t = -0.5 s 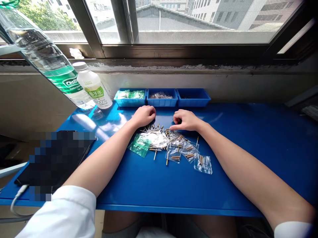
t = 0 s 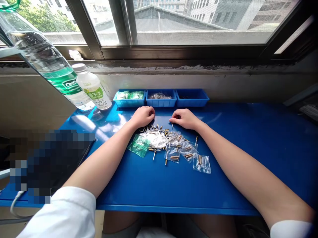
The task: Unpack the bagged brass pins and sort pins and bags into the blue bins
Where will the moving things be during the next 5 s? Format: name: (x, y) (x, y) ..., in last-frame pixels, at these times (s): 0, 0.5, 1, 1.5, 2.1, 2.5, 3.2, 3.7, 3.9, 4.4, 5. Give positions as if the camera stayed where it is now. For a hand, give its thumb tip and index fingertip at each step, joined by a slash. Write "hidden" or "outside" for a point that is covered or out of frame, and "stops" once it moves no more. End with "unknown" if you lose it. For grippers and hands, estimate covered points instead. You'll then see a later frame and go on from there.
brass pin: (172, 125) (169, 123) (168, 123) (174, 108) (188, 96) hidden hidden hidden hidden hidden hidden
brass pin: hidden hidden hidden hidden hidden hidden hidden (163, 127) (164, 126) (170, 113) (191, 95)
right hand: (169, 120)/(173, 121) (170, 127)/(170, 123) (171, 121)/(171, 122) (176, 106)/(179, 114) (189, 98)/(190, 102) (188, 97)/(190, 103) (165, 131)/(163, 120) (166, 126)/(164, 125) (167, 126)/(166, 126) (171, 111)/(175, 119) (190, 98)/(190, 99)

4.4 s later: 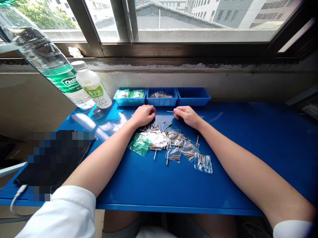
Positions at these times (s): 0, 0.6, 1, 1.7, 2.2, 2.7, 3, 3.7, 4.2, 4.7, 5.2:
brass pin: (171, 112) (192, 93) (193, 95) hidden hidden hidden hidden hidden hidden hidden hidden
brass pin: (168, 126) (168, 126) (168, 126) (166, 125) (165, 124) (168, 123) (173, 112) (185, 96) (191, 96) hidden hidden
right hand: (172, 110)/(176, 118) (192, 97)/(191, 98) (193, 98)/(194, 100) (168, 126)/(164, 116) (169, 124)/(167, 122) (172, 122)/(172, 122) (175, 108)/(181, 116) (186, 99)/(188, 99) (191, 98)/(194, 100) (192, 96)/(193, 101) (172, 115)/(173, 111)

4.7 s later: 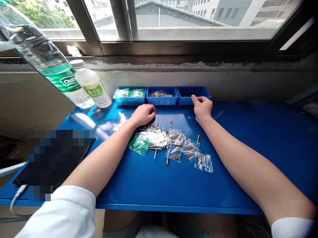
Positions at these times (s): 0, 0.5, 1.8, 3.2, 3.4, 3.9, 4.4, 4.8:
brass pin: (171, 123) (171, 123) (175, 108) (193, 97) (192, 95) hidden hidden hidden
right hand: (192, 95)/(194, 100) (173, 114)/(173, 110) (175, 108)/(175, 110) (195, 95)/(196, 98) (194, 96)/(195, 98) (178, 104)/(179, 101) (168, 125)/(163, 114) (164, 126)/(157, 113)

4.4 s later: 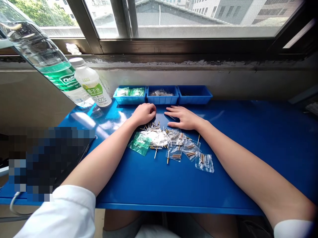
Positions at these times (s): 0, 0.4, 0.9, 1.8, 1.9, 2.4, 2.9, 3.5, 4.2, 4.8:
brass pin: hidden hidden hidden hidden hidden hidden hidden (183, 105) (194, 95) hidden
right hand: (168, 125)/(163, 113) (164, 126)/(157, 113) (163, 128)/(157, 122) (164, 121)/(174, 124) (164, 120)/(175, 125) (169, 111)/(183, 121) (174, 110)/(179, 114) (183, 100)/(186, 103) (196, 95)/(197, 96) (193, 94)/(196, 97)

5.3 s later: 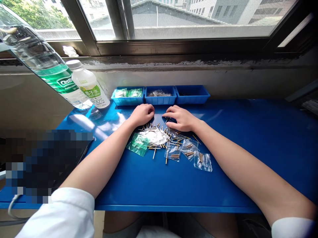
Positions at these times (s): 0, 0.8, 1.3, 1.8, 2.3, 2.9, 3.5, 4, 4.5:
brass pin: (165, 121) hidden hidden (168, 122) (170, 117) (178, 99) (190, 89) (188, 88) hidden
right hand: (166, 123)/(162, 117) (169, 119)/(164, 119) (177, 122)/(165, 121) (170, 122)/(166, 121) (170, 114)/(168, 114) (181, 101)/(179, 100) (187, 99)/(190, 89) (184, 103)/(186, 90) (183, 103)/(186, 90)

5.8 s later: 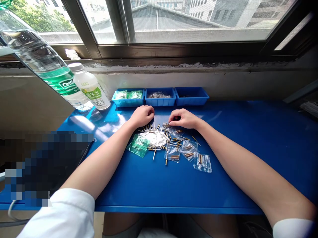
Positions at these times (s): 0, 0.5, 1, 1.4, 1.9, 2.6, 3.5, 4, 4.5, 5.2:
small clear bag of brass pins: (168, 128) (170, 114) (166, 113) (157, 92) (159, 94) (159, 94) hidden hidden hidden hidden
small clear bag of brass pins: (176, 133) (176, 133) (176, 133) (176, 133) (176, 133) (176, 133) (177, 126) (175, 113) (171, 112) (168, 110)
left hand: (153, 114)/(154, 115) (154, 111)/(154, 112) (161, 117)/(165, 114) (157, 109)/(156, 95) (153, 106)/(149, 92) (154, 108)/(151, 93) (154, 110)/(156, 104) (157, 113)/(158, 112) (157, 115)/(160, 112) (159, 118)/(164, 108)
right hand: (169, 124)/(169, 124) (171, 114)/(170, 110) (173, 113)/(167, 110) (172, 116)/(167, 107) (170, 122)/(164, 116) (169, 120)/(165, 117) (173, 124)/(176, 123) (176, 111)/(174, 110) (176, 114)/(172, 109) (176, 118)/(167, 107)

